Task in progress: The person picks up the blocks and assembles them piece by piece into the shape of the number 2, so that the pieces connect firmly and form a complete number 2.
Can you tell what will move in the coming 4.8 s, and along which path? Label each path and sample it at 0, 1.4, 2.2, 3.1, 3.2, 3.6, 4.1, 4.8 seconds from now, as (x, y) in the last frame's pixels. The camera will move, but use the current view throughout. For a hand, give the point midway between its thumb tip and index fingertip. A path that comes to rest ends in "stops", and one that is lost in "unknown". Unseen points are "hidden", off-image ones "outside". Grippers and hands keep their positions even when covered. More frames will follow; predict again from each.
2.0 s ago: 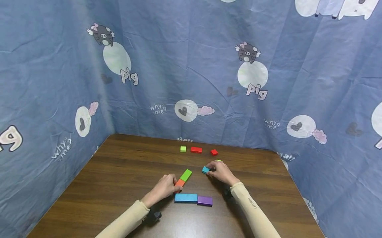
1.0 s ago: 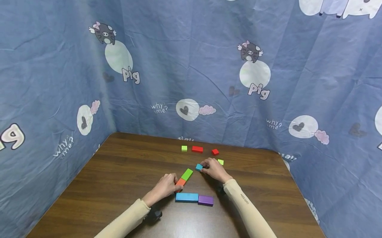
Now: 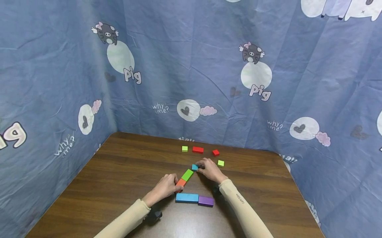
right hand: (191, 167) (189, 167) (202, 165) (211, 165) (207, 166) (190, 167) stops

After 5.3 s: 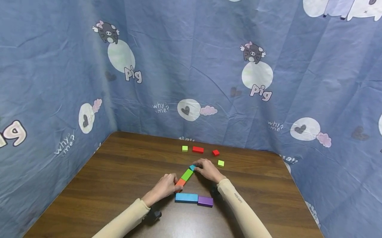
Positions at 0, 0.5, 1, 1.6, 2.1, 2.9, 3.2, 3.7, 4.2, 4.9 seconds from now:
right hand: (188, 165) (189, 166) (189, 167) (189, 168) (189, 167) (191, 167) (200, 164) (215, 163) stops

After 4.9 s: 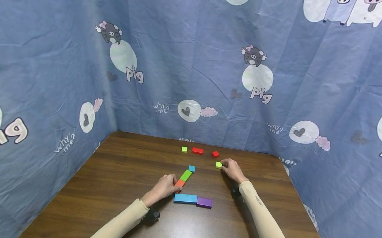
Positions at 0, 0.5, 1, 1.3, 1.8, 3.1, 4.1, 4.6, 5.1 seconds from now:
small lime green square block: (219, 165) (214, 164) (208, 163) (205, 162) (200, 161) (194, 161) stops
right hand: (215, 165) (210, 164) (204, 162) (201, 161) (196, 160) (190, 160) stops

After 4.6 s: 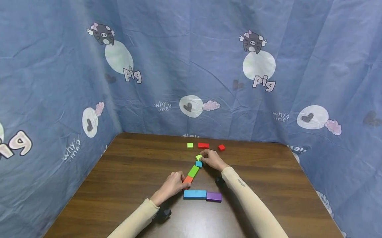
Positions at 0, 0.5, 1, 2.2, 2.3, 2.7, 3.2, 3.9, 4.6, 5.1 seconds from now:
small red square block: (221, 147) (221, 147) (221, 147) (221, 147) (221, 147) (218, 149) (212, 151) (209, 152) (202, 151) (200, 151)
right hand: (194, 156) (194, 157) (194, 155) (216, 146) (216, 147) (214, 149) (207, 151) (205, 150) (199, 150) (196, 150)

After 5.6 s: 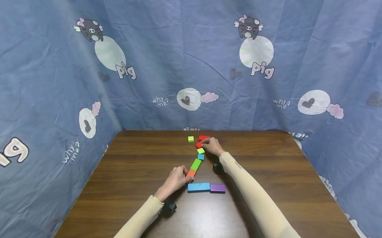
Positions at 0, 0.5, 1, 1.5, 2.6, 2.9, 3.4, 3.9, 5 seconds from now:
left hand: (185, 176) (185, 176) (185, 176) (185, 175) (185, 176) (185, 176) (185, 176) (185, 176) (182, 161)

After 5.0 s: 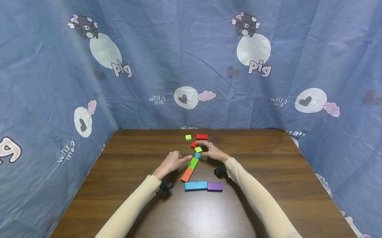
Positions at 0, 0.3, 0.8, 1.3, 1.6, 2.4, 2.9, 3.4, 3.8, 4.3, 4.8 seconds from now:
long red rectangular block: (202, 137) (202, 137) (202, 137) (202, 137) (202, 136) (191, 132) (183, 140) (183, 144) stops
left hand: (180, 160) (179, 142) (185, 133) (193, 135) (194, 136) (182, 133) (175, 140) (174, 145) stops

